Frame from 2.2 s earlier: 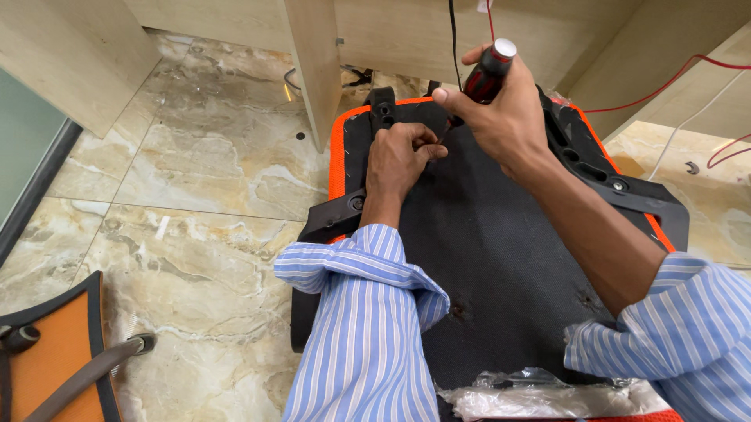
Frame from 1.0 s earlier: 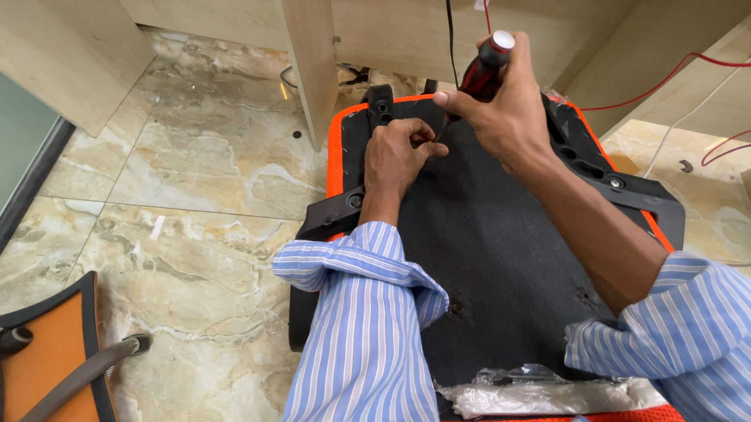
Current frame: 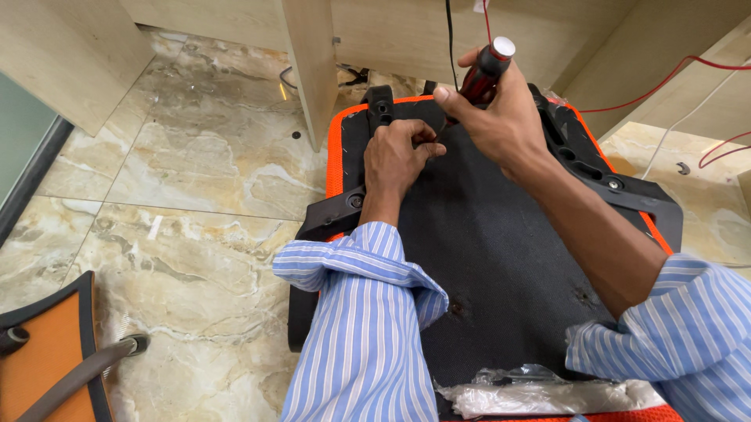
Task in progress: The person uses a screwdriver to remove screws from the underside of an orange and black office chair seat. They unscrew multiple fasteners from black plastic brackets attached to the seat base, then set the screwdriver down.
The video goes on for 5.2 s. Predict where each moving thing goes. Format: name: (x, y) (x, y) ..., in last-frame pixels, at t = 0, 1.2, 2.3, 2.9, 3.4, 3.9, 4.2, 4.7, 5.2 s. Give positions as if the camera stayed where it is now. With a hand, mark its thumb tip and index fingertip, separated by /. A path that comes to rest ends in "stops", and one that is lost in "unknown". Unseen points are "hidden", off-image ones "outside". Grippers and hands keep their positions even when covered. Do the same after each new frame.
red and black screwdriver: (471, 91) (469, 81) (466, 90) (461, 78) (466, 86) (471, 92) (465, 78) (467, 83) (469, 87)
left hand: (443, 149)/(434, 141) (444, 147)/(435, 122) (443, 156)/(430, 143) (442, 157)/(426, 150) (445, 152)/(428, 146) (444, 148)/(430, 143) (441, 143)/(438, 135) (443, 146)/(438, 130) (446, 151)/(433, 138)
right hand: (440, 100)/(467, 70) (445, 92)/(484, 55) (439, 104)/(472, 56) (451, 89)/(478, 46) (439, 99)/(469, 57) (440, 91)/(473, 53) (441, 91)/(480, 43) (438, 94)/(482, 50) (433, 97)/(469, 52)

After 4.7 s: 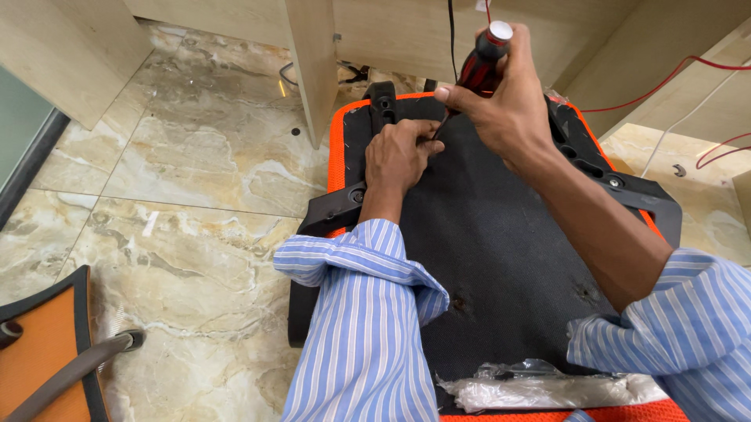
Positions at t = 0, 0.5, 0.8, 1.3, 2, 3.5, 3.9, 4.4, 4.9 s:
left hand: (443, 144)/(439, 128) (446, 149)/(434, 135) (447, 146)/(433, 137) (441, 147)/(430, 137) (444, 145)/(430, 140) (443, 141)/(435, 135) (446, 144)/(433, 126) (447, 146)/(434, 136) (446, 142)/(431, 136)
right hand: (440, 91)/(485, 47) (435, 94)/(472, 49) (436, 91)/(466, 55) (437, 86)/(465, 51) (444, 80)/(473, 49) (448, 80)/(483, 40) (447, 80)/(481, 41) (448, 74)/(479, 40) (447, 73)/(485, 32)

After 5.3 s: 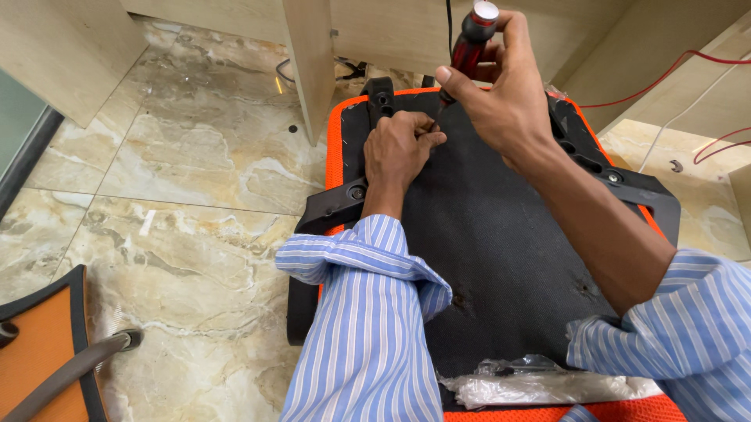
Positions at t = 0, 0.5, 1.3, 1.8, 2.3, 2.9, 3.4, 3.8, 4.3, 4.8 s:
left hand: (444, 134)/(433, 130) (446, 130)/(442, 127) (449, 138)/(434, 134) (445, 135)/(430, 132) (439, 142)/(435, 126) (441, 135)/(436, 127) (443, 134)/(440, 126) (446, 140)/(429, 138) (437, 140)/(429, 130) (438, 139)/(422, 146)
right hand: (440, 75)/(477, 29) (445, 71)/(480, 31) (442, 76)/(477, 34) (448, 70)/(487, 23) (460, 65)/(490, 18) (457, 58)/(486, 20) (460, 67)/(483, 13) (446, 71)/(472, 41) (451, 68)/(476, 42) (468, 63)/(496, 31)

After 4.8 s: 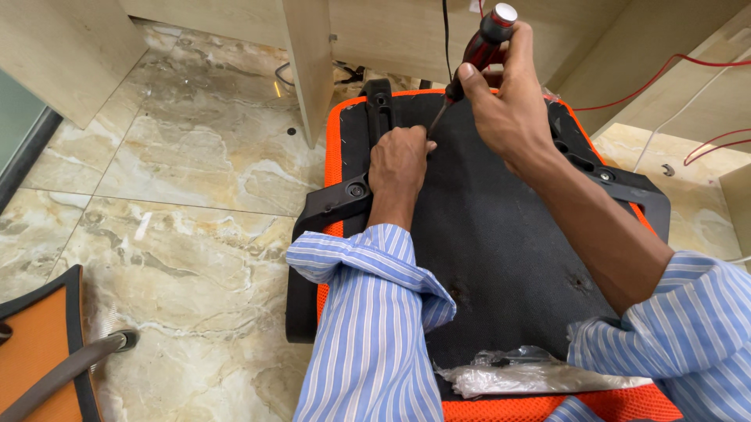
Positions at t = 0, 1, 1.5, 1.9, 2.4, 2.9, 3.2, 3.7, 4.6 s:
red and black screwdriver: (468, 66) (463, 63) (463, 60) (457, 60) (455, 59) (459, 64) (465, 68) (456, 63) (453, 66)
left hand: (435, 143)/(419, 150) (440, 148)/(420, 147) (438, 132)/(423, 140) (440, 128)/(426, 130) (441, 130)/(425, 129) (440, 128)/(425, 130) (439, 131)/(424, 135) (439, 137)/(424, 140) (441, 144)/(420, 140)
right hand: (463, 68)/(490, 38) (439, 67)/(502, 2) (456, 65)/(499, 4) (458, 58)/(493, 6) (443, 58)/(486, 3) (452, 46)/(488, 6) (448, 62)/(506, 5) (437, 61)/(478, 8) (452, 55)/(477, 12)

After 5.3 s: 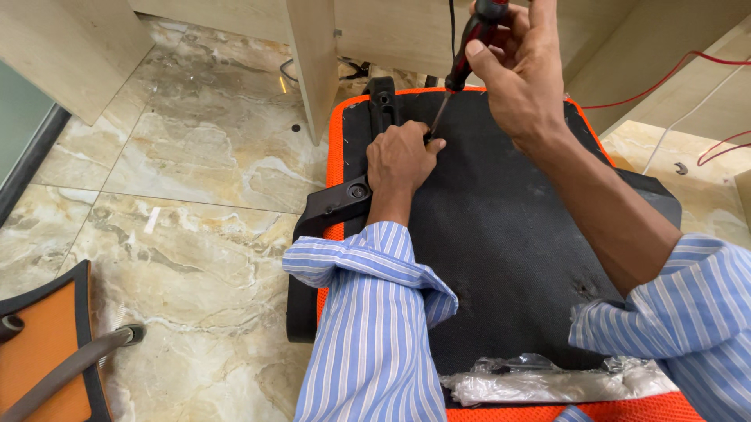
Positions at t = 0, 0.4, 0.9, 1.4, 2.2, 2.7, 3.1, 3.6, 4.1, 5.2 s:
left hand: (442, 141)/(426, 139) (444, 141)/(425, 141) (444, 142)/(427, 136) (445, 143)/(427, 139) (446, 143)/(424, 144) (446, 141)/(424, 138) (449, 147)/(424, 142) (443, 140)/(420, 148) (446, 142)/(420, 151) (457, 145)/(426, 153)
right hand: (472, 48)/outside (474, 47)/outside (443, 48)/(500, 11) (469, 37)/(497, 1) (460, 43)/(502, 3) (455, 55)/(489, 18) (468, 49)/(504, 3) (448, 57)/(492, 13) (463, 43)/(517, 8) (476, 58)/(516, 12)

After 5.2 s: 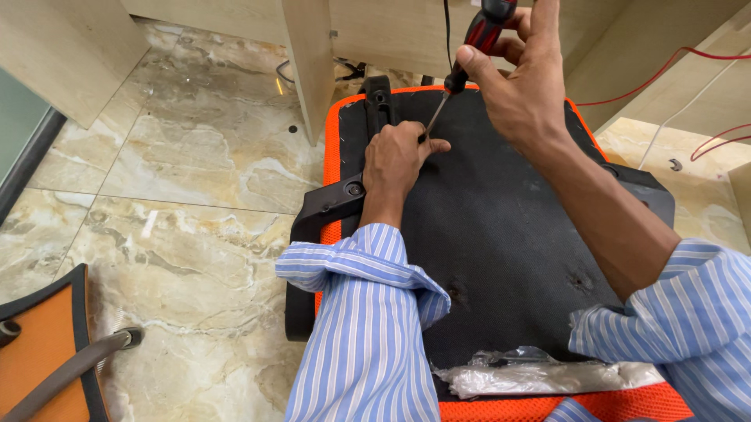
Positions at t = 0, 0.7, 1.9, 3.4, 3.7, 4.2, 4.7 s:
red and black screwdriver: (468, 60) (516, 72) (542, 190) (534, 220) (531, 215) (533, 214) (530, 198)
orange and black chair seat: (486, 237) (486, 237) (486, 237) (486, 237) (486, 237) (470, 227) (454, 229)
left hand: (452, 144)/(421, 152) (450, 136)/(428, 140) (411, 166)/(417, 138) (441, 161)/(454, 182) (361, 154)/(362, 165) (285, 176)/(269, 184) (286, 187)/(270, 194)
right hand: (467, 57)/(506, 11) (526, 58)/outside (577, 157)/(584, 141) (500, 202)/(515, 154) (496, 197)/(509, 151) (501, 195)/(511, 149) (498, 180)/(505, 139)

